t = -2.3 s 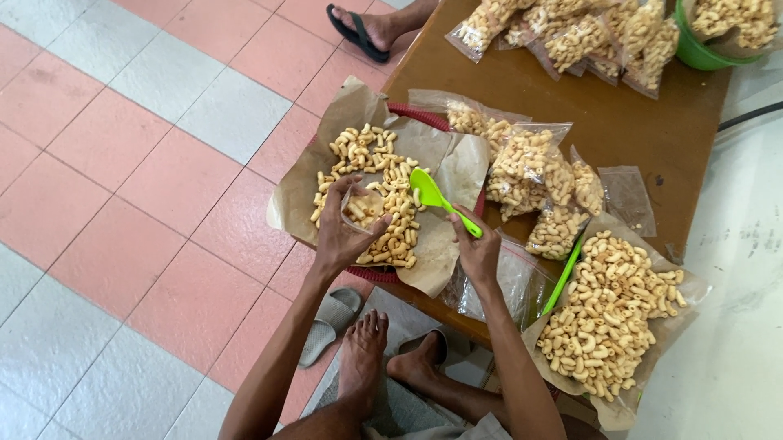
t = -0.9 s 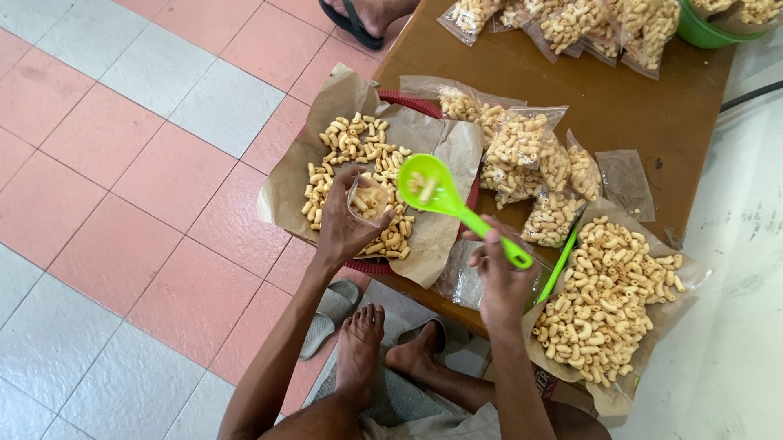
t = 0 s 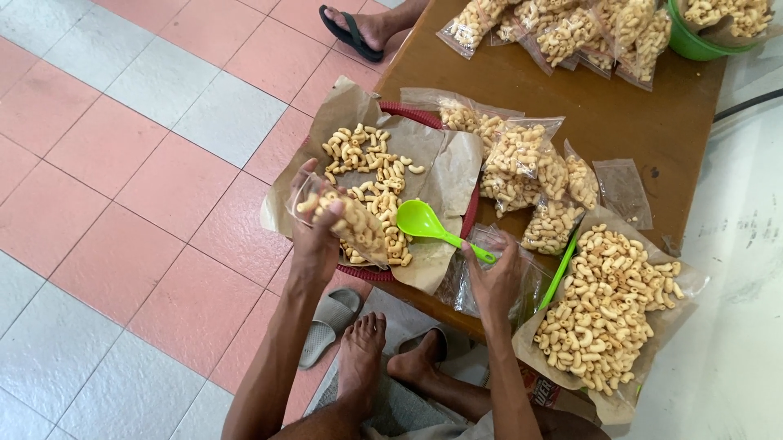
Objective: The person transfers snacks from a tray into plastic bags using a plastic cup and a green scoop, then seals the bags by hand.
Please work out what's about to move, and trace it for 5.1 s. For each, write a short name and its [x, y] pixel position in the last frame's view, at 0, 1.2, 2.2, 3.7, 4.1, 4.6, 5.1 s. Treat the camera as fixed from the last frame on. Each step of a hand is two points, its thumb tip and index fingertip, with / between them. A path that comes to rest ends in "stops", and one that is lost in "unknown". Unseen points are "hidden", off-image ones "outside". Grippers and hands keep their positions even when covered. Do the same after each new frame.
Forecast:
clear zip bag of snacks: [339, 219] [425, 251] [415, 256] [410, 256] stops
left hand: [342, 203]/[312, 161] [414, 289]/[399, 233] [415, 276]/[409, 236] [414, 256]/[409, 238] [415, 255]/[412, 240] [409, 239]/[403, 242] [404, 238]/[403, 237]
right hand: [463, 242]/[499, 233] [413, 305]/[427, 246] [424, 272]/[430, 242] [416, 262]/[423, 252] [423, 248]/[427, 254] [416, 238]/[419, 248] [415, 240]/[414, 255]

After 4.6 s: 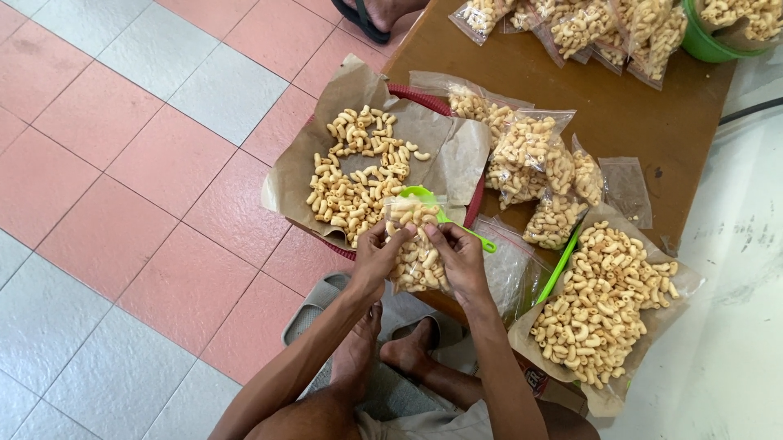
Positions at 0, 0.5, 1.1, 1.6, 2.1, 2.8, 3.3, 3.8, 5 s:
clear zip bag of snacks: [415, 246] [414, 248] [417, 250] [413, 250] [418, 262] [416, 280] [423, 276] [425, 280] [431, 304]
left hand: [418, 228]/[411, 231] [412, 227]/[410, 226] [419, 228]/[416, 229] [407, 235]/[420, 228] [397, 252]/[411, 234] [382, 266]/[402, 260] [396, 270]/[412, 258] [397, 267]/[406, 259] [428, 298]/[425, 288]
right hand: [425, 228]/[426, 238] [423, 230]/[420, 245] [431, 229]/[425, 234] [438, 237]/[436, 229] [431, 274]/[445, 250] [464, 284]/[460, 274] [472, 279]/[473, 272] [474, 280]/[472, 275] [434, 301]/[438, 292]

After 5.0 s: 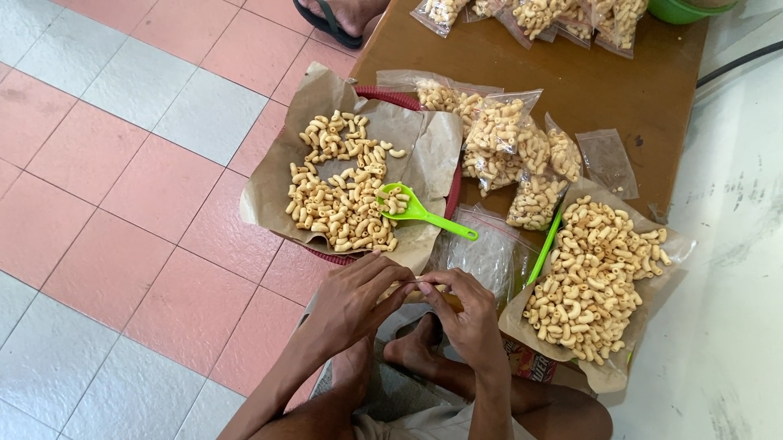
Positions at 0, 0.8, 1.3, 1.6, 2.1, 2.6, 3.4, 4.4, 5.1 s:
clear zip bag of snacks: [416, 295] [419, 294] [419, 293] [417, 289] [420, 292] [421, 289] [421, 287] [423, 282] [424, 280]
right hand: [420, 291]/[423, 282] [422, 294]/[423, 286] [418, 294]/[423, 284] [418, 294]/[421, 288] [421, 293]/[424, 287] [427, 294]/[431, 286] [435, 291]/[438, 284] [444, 286]/[447, 281] [455, 278]/[452, 280]

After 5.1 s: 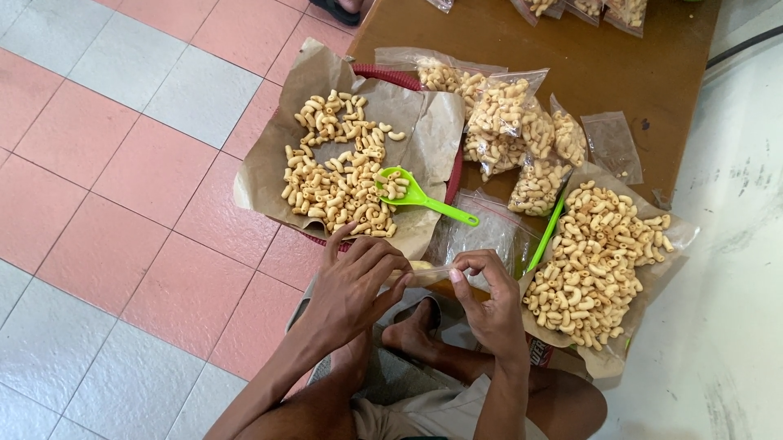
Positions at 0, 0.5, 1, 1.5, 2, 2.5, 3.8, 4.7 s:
clear zip bag of snacks: [423, 273] [429, 272] [431, 270] [431, 270] [432, 270] [437, 269] [402, 270] [544, 129]
left hand: [406, 272]/[400, 272] [403, 272]/[400, 271] [402, 271]/[400, 268] [400, 272]/[400, 268] [398, 270]/[397, 268] [400, 268]/[399, 267] [372, 256]/[376, 243] [362, 258]/[347, 218]
right hand: [454, 271]/[452, 272] [462, 269]/[461, 271] [468, 268]/[468, 269] [476, 265]/[475, 268] [481, 266]/[480, 269] [485, 265]/[483, 268] [408, 301]/[414, 265] [550, 139]/[584, 121]

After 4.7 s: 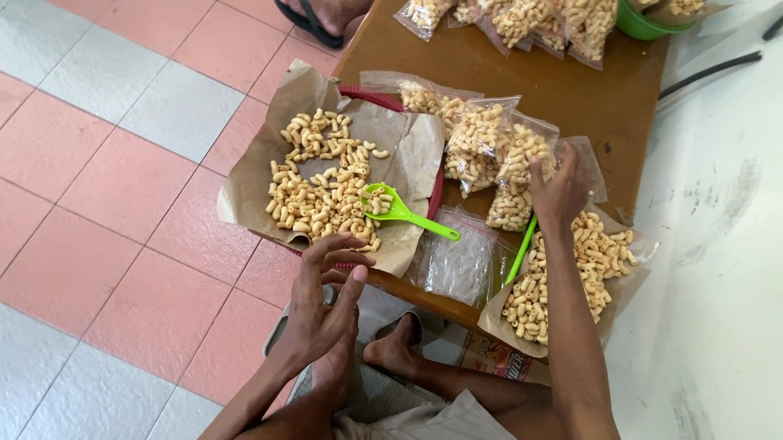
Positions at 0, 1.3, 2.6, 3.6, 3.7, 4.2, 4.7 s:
clear zip bag: [462, 257] [462, 257] [403, 265] [396, 257] [389, 250] [389, 264] [383, 267]
left hand: [359, 271]/[346, 232] [355, 271]/[343, 233] [380, 274]/[370, 228] [342, 237]/[359, 238] [359, 306]/[351, 304] [330, 237]/[342, 238] [324, 229]/[338, 233]
right hand: [533, 160]/[564, 144] [504, 238]/[508, 235] [454, 267]/[448, 251] [446, 244]/[454, 242] [434, 256]/[441, 247] [443, 256]/[434, 249] [422, 291]/[422, 235]

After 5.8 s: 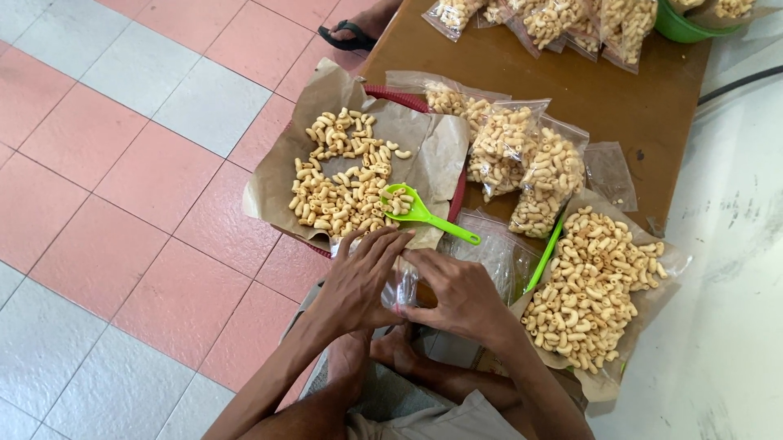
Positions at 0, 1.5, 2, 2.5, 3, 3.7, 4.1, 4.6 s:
green plastic scoop: [425, 214] [431, 210] [432, 205] [446, 206] [447, 211] [453, 204] [397, 232] [441, 184]
clear zip bag: [394, 281] [353, 259] [353, 263] [355, 261] [353, 259] [353, 240] [355, 241] [333, 253]
left hand: [409, 321]/[410, 233] [387, 268]/[352, 223] [386, 272]/[350, 224] [385, 271]/[351, 224] [383, 270]/[347, 224] [381, 255]/[344, 209] [384, 254]/[345, 212] [374, 258]/[328, 219]
right hand: [401, 306]/[406, 256] [452, 229]/[454, 222] [450, 215]/[458, 218] [463, 217]/[473, 226] [468, 224]/[469, 227] [478, 219]/[476, 218] [433, 259]/[437, 238] [460, 194]/[473, 195]

